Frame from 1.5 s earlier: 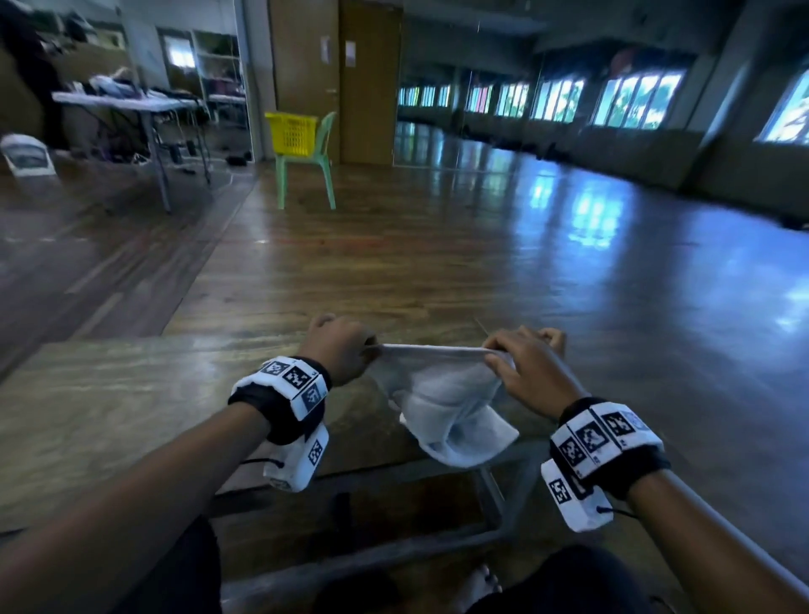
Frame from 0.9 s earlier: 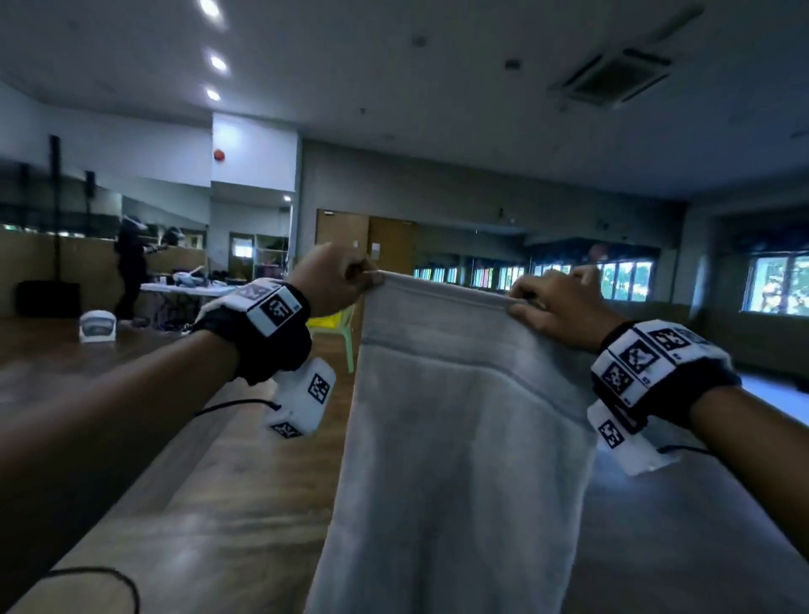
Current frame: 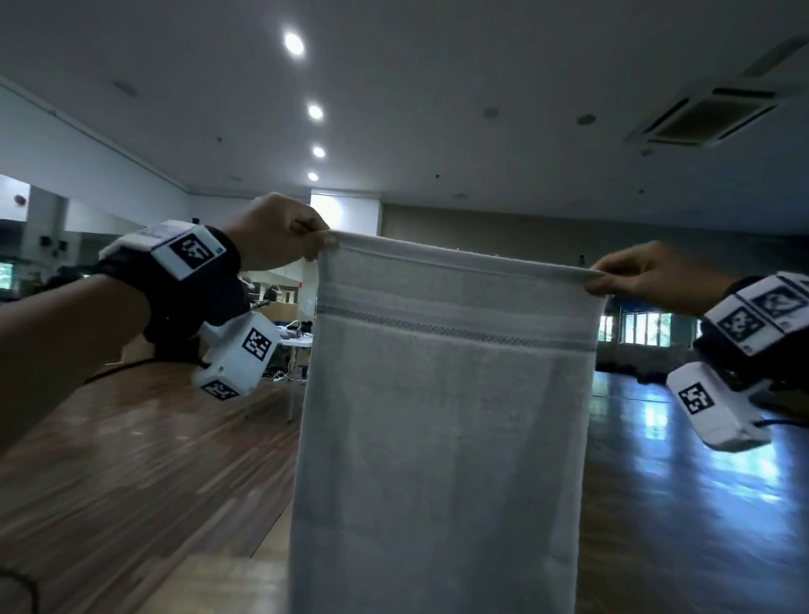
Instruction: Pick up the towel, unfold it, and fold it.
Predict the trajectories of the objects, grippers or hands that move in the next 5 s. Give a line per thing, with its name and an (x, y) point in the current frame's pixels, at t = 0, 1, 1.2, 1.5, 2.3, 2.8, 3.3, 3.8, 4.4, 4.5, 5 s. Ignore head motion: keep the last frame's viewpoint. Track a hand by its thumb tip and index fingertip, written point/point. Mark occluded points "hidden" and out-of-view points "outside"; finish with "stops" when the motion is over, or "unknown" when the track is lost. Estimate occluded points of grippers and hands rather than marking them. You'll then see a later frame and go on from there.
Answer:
white towel with checkered stripe: (445, 449) (418, 491) (409, 532) outside outside outside outside outside outside outside outside
left hand: (333, 237)/(326, 244) (336, 353)/(336, 355) (329, 427)/(328, 428) (321, 595)/(324, 596) outside (339, 569)/(341, 571) outside outside outside outside outside
right hand: (589, 289)/(582, 290) (505, 373)/(510, 373) (497, 440)/(496, 441) outside outside (519, 613)/(516, 612) outside outside outside outside outside

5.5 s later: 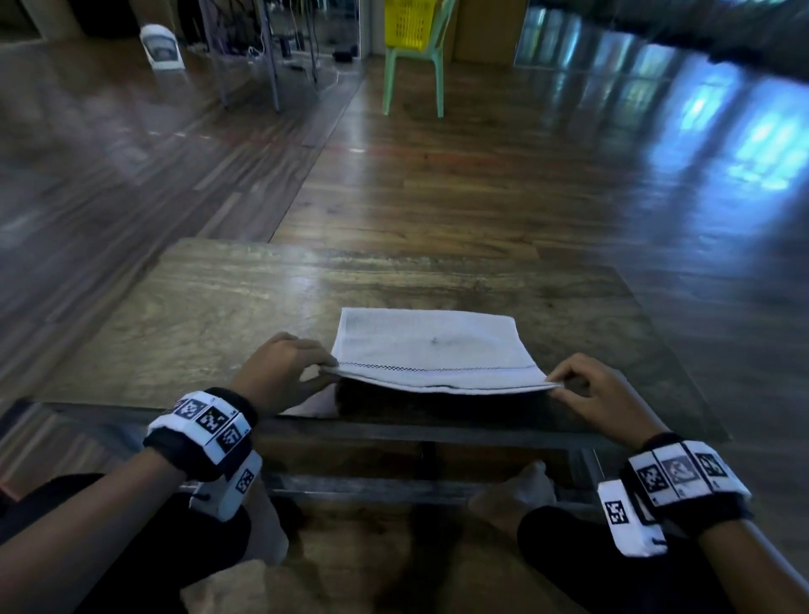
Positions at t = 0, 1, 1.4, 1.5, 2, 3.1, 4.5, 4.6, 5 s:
white towel with checkered stripe: (435, 351) (455, 315) (443, 347) (441, 358) (433, 373) (418, 377) (419, 370) stops
left hand: (337, 379)/(333, 375) (220, 120)/(222, 95) (231, 164)/(228, 170) (224, 181)/(221, 189) (292, 246)/(290, 246) (321, 374)/(314, 374) (318, 388)/(324, 383) (316, 392)/(321, 386) (317, 384)/(314, 381)
right hand: (552, 396)/(551, 389) (739, 203)/(788, 196) (711, 248)/(753, 246) (699, 259)/(741, 253) (594, 266)/(578, 264) (514, 386)/(514, 390) (512, 411)/(503, 404) (513, 411)/(503, 405) (520, 407)/(512, 399)

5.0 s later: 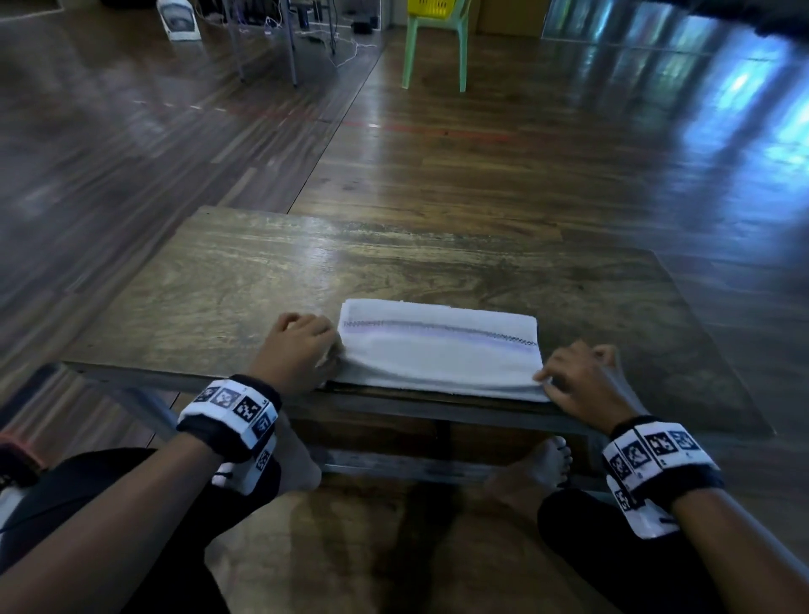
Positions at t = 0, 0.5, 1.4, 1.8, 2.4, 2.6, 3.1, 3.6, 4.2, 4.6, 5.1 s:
white towel with checkered stripe: (439, 348) (438, 352) (438, 356) (441, 355) (435, 373) (434, 360) (431, 340) (420, 336) stops
left hand: (335, 359)/(332, 356) (332, 369)/(333, 366) (335, 407)/(340, 378) (335, 373)/(332, 361) (349, 337)/(338, 339) (347, 320)/(342, 317) (372, 311)/(375, 292) (417, 339)/(405, 308) (367, 318)/(333, 290) (479, 420)/(484, 384) (480, 436)/(487, 415)
right hand: (548, 392)/(540, 382) (547, 392)/(539, 382) (545, 419)/(539, 395) (567, 394)/(564, 385) (537, 352)/(534, 353) (531, 338)/(528, 338) (500, 313)/(504, 301) (452, 344)/(456, 320) (482, 366)/(481, 350) (500, 329)/(497, 328) (495, 337)/(499, 337)

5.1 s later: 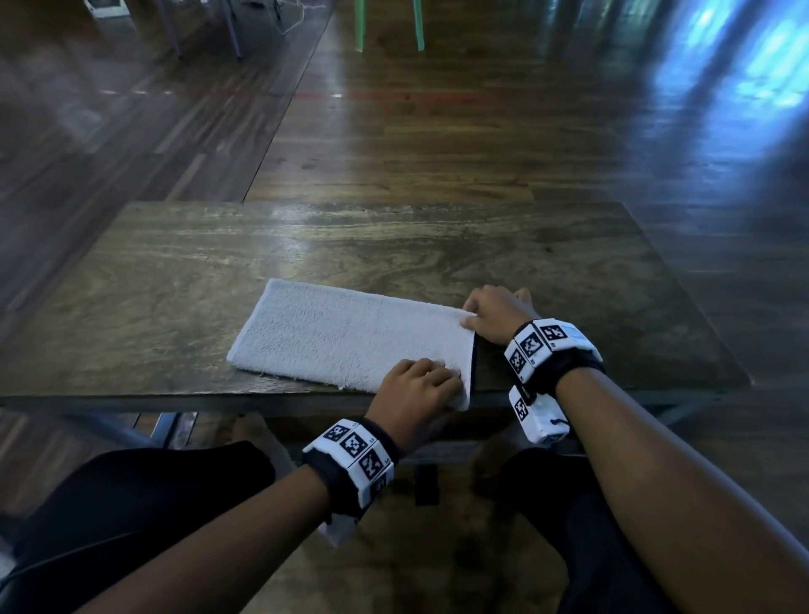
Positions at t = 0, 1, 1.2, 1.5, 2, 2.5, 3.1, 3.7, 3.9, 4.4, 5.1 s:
white towel with checkered stripe: (356, 339) (393, 357) (377, 351) (374, 345) (364, 354) (374, 358) (391, 382) (398, 377) (398, 376) stops
left hand: (450, 424)/(455, 401) (406, 350)/(396, 349) (368, 344)/(363, 349) (342, 333)/(337, 339) (329, 341)/(320, 345) (337, 331)/(332, 333) (356, 332)/(361, 321) (354, 331)/(352, 334) stops
right hand: (460, 314)/(465, 314) (496, 297)/(484, 282) (459, 285)/(450, 275) (420, 277)/(415, 276) (393, 288)/(393, 293) (412, 297)/(410, 299) (438, 338)/(436, 322) (432, 320)/(434, 319) (431, 316)/(430, 314) (436, 332)/(434, 325) (434, 322)/(435, 317)

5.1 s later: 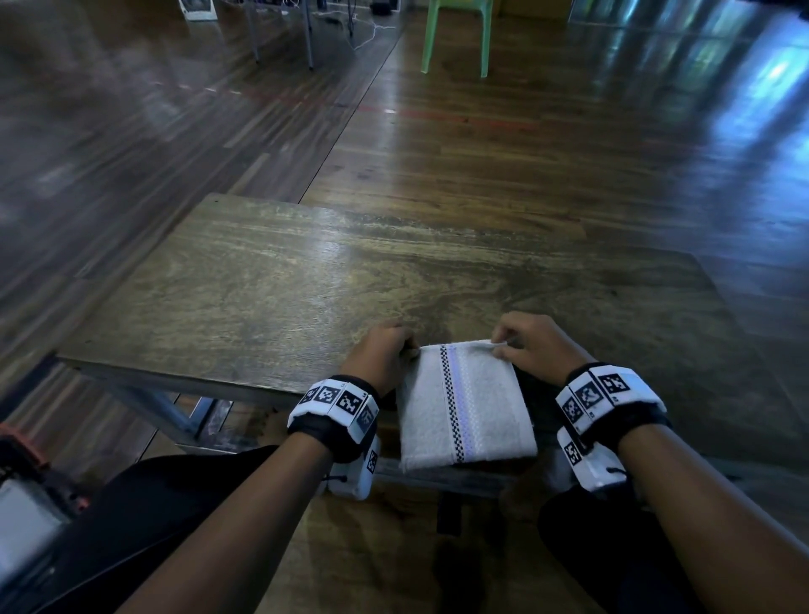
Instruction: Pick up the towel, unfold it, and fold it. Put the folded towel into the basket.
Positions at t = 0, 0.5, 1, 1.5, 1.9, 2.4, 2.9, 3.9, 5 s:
white towel with checkered stripe: (466, 403) (465, 403) (461, 395) (461, 395) (461, 395) (465, 397) (472, 411) (673, 386) outside
left hand: (409, 348)/(411, 352) (410, 343)/(410, 342) (459, 383)/(440, 341) (438, 356)/(429, 321) (401, 348)/(388, 321) (420, 378)/(396, 395) (430, 378)/(416, 393) (570, 275)/(546, 261) outside
right hand: (493, 351)/(496, 347) (495, 346)/(492, 347) (474, 370)/(480, 339) (472, 361)/(482, 329) (493, 357)/(502, 327) (503, 380)/(509, 398) (516, 394)/(516, 397) (778, 338)/(722, 334) outside

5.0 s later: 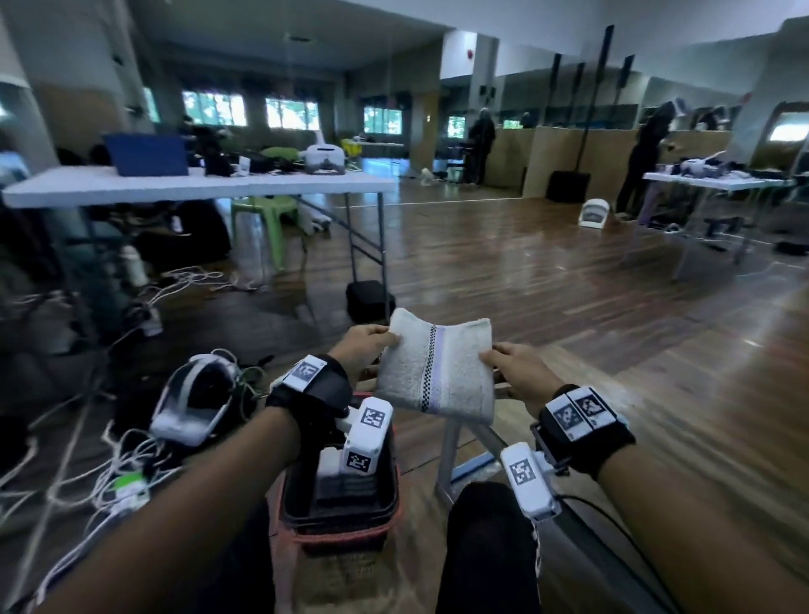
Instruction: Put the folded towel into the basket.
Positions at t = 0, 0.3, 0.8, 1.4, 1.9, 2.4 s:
white towel with checkered stripe: (436, 367) (365, 375) (348, 426) (344, 437) stops
left hand: (402, 338)/(404, 334) (330, 357)/(334, 354) (329, 424)/(325, 425) (324, 435)/(322, 435) (326, 438)/(322, 437) (334, 437)/(327, 424)
right hand: (483, 352)/(474, 354) (406, 359)/(400, 359) (372, 418)/(370, 423) (363, 428)/(362, 433) (366, 430)/(365, 437) (355, 436)/(356, 421)

